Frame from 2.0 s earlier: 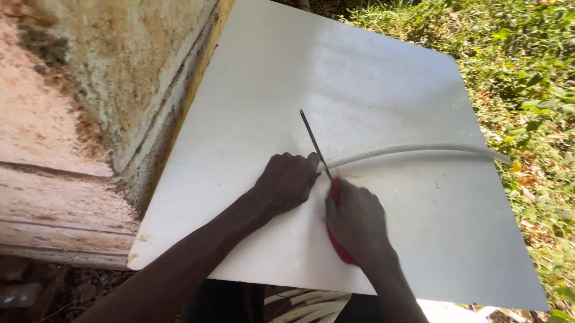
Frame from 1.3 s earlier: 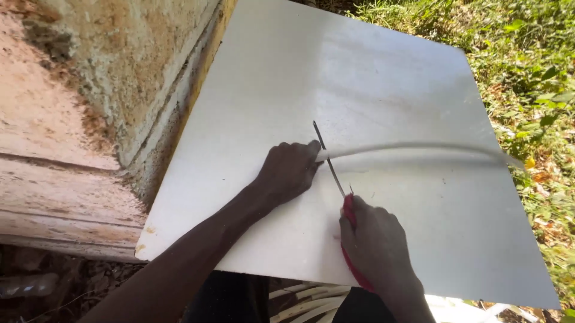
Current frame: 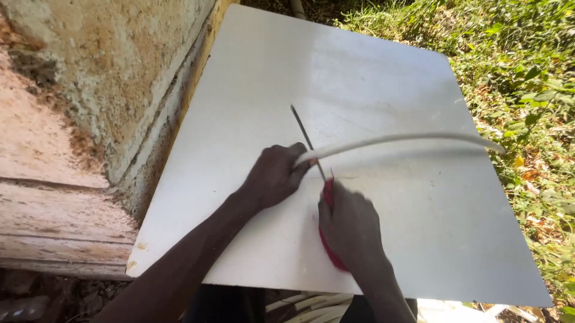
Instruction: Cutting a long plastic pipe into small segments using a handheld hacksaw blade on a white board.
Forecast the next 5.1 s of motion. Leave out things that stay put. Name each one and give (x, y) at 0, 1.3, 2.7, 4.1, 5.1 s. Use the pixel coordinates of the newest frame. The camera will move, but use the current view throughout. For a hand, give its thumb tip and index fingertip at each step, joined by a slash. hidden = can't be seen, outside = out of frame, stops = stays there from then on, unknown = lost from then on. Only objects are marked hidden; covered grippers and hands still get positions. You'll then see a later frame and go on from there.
hacksaw blade with red cloth handle: (326, 182) (326, 223) (332, 222) (328, 194) (436, 222)
long curved white plastic pipe: (395, 137) (392, 149) (398, 156) stops
short white pipe segment: hidden hidden (284, 174) (255, 138) (352, 192)
left hand: (314, 162)/(302, 168) (296, 164)/(295, 184) (288, 181)/(288, 175) (270, 133)/(263, 150) (348, 195)/(365, 191)
right hand: (327, 195)/(333, 208) (325, 233)/(331, 249) (334, 240)/(340, 251) (333, 213)/(337, 220) (430, 233)/(418, 246)

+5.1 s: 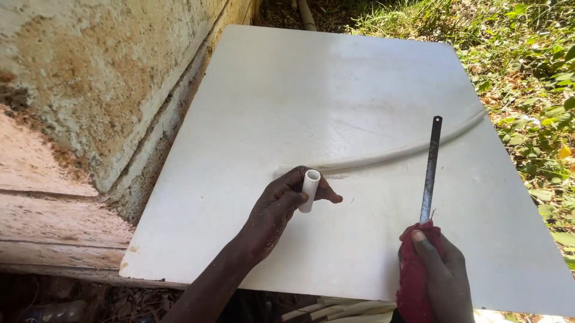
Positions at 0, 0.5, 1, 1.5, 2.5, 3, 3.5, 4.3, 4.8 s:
hacksaw blade with red cloth handle: (424, 220) (428, 214) (427, 212) (427, 213) (429, 210) (428, 211) (337, 206) (318, 198) (319, 199)
long curved white plastic pipe: (395, 153) (395, 153) (395, 153) (387, 155) (385, 155) (385, 155) (385, 157) (376, 157) (375, 159)
short white pipe segment: (309, 190) (286, 144) (297, 153) (294, 159) (292, 158) (292, 160) (291, 160) (288, 160) (274, 152)
left hand: (304, 193)/(324, 188) (289, 152)/(288, 147) (301, 158)/(298, 160) (298, 159)/(296, 160) (295, 158)/(294, 159) (296, 161)/(293, 162) (295, 163)/(292, 165) (292, 164)/(290, 164) (284, 160)/(281, 159)
right hand: (417, 232)/(407, 248) (418, 234)/(405, 243) (417, 236)/(415, 245) (416, 235)/(403, 242) (417, 234)/(404, 242) (417, 234)/(403, 242) (339, 221)/(348, 232) (324, 212)/(327, 229) (324, 214)/(329, 227)

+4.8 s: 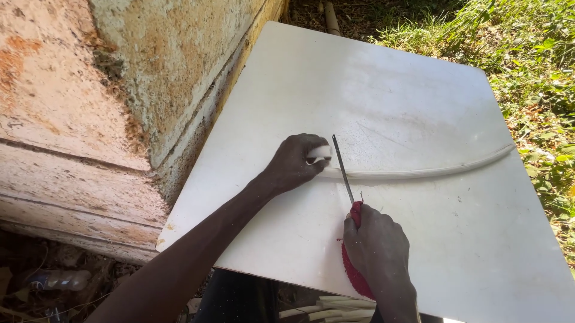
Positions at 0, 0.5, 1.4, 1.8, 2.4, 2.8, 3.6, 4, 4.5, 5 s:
hacksaw blade with red cloth handle: (353, 205) (350, 205) (347, 197) (345, 189) (348, 184) (337, 183) (346, 186) stops
long curved white plastic pipe: (415, 174) (414, 175) (413, 172) (412, 171) (412, 163) (401, 156) (401, 154) (401, 154) (387, 142) (406, 152)
short white pipe segment: (317, 153) (326, 168) (329, 174) (330, 176) (329, 174) (325, 171) (322, 173) (323, 178) (329, 183) (326, 184)
left hand: (326, 162)/(323, 161) (336, 176)/(342, 167) (324, 172)/(346, 173) (331, 176)/(344, 178) (320, 174)/(336, 177) (316, 172)/(335, 173) (320, 170)/(328, 165) (330, 168)/(321, 170) (335, 179)/(318, 178) (333, 178)/(317, 179)
right hand: (357, 220)/(359, 233) (354, 219)/(356, 232) (350, 213)/(352, 224) (349, 202)/(355, 201) (346, 195)/(349, 205) (338, 195)/(342, 205) (346, 193)/(349, 207) (348, 193)/(351, 205) (348, 193)/(348, 203) (350, 195)/(354, 207)

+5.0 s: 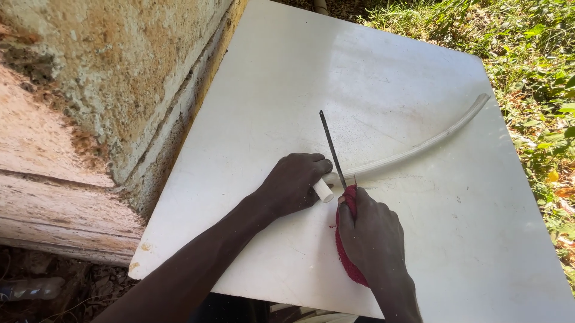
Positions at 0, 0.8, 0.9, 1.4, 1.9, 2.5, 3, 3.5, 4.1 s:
hacksaw blade with red cloth handle: (346, 189) (348, 195) (353, 206) (353, 205) (338, 182) (362, 226) (363, 221) (342, 192) (357, 218)
left hand: (328, 182)/(311, 185) (326, 188)/(309, 186) (324, 190)/(311, 187) (319, 190)/(326, 183) (317, 194)/(327, 182) (316, 193)/(311, 190) (322, 193)/(315, 191) (316, 195)/(329, 180) (317, 193)/(328, 179)
right hand: (348, 202)/(351, 215) (349, 208)/(354, 226) (354, 215)/(359, 234) (355, 219)/(356, 217) (340, 202)/(343, 208) (362, 235)/(369, 254) (359, 232)/(366, 250) (351, 208)/(353, 221) (359, 224)/(363, 239)

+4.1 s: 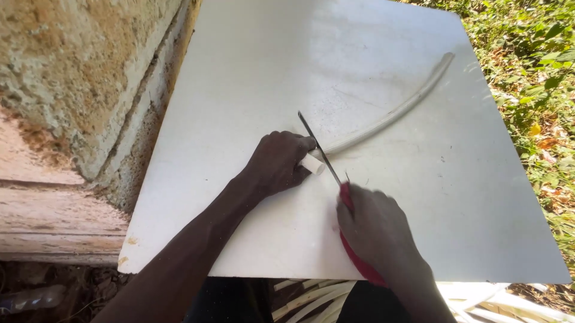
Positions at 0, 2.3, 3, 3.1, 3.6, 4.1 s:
hacksaw blade with red cloth handle: (341, 187) (350, 219) (342, 206) (329, 212) (338, 177) (342, 209)
long curved white plastic pipe: (386, 120) (410, 177) (416, 155) (419, 176) (424, 158) (442, 132)
left hand: (300, 166)/(309, 151) (314, 159)/(311, 142) (263, 128)/(295, 160) (260, 124)/(286, 158) (259, 122)/(285, 156) (255, 115)/(278, 148)
right hand: (343, 192)/(348, 206) (349, 240)/(345, 234) (339, 222)/(336, 229) (331, 227)/(332, 235) (339, 198)/(335, 214) (335, 217)/(339, 225)

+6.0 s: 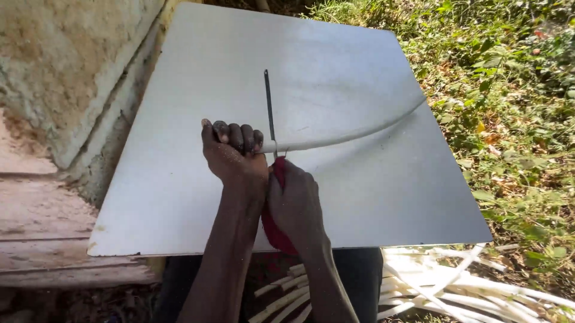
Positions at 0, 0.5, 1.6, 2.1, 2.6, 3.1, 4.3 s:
hacksaw blade with red cloth handle: (276, 159) (273, 190) (263, 195) (269, 174) (275, 180) (339, 147) (335, 152)
long curved white plastic pipe: (337, 140) (322, 142) (318, 144) (323, 139) (354, 140) (369, 160) (370, 159)
short white pipe segment: hidden hidden hidden hidden (211, 140) (223, 157) (269, 161)
left hand: (206, 121)/(222, 143) (196, 130)/(214, 152) (184, 132)/(203, 152) (190, 122)/(214, 149) (159, 117)/(191, 137) (213, 158)/(203, 136) (266, 168)/(267, 157)
right hand: (275, 184)/(273, 194) (268, 196)/(270, 213) (264, 204)/(267, 220) (269, 187)/(270, 206) (276, 195)/(281, 210) (336, 160)/(336, 148) (335, 163)/(338, 155)

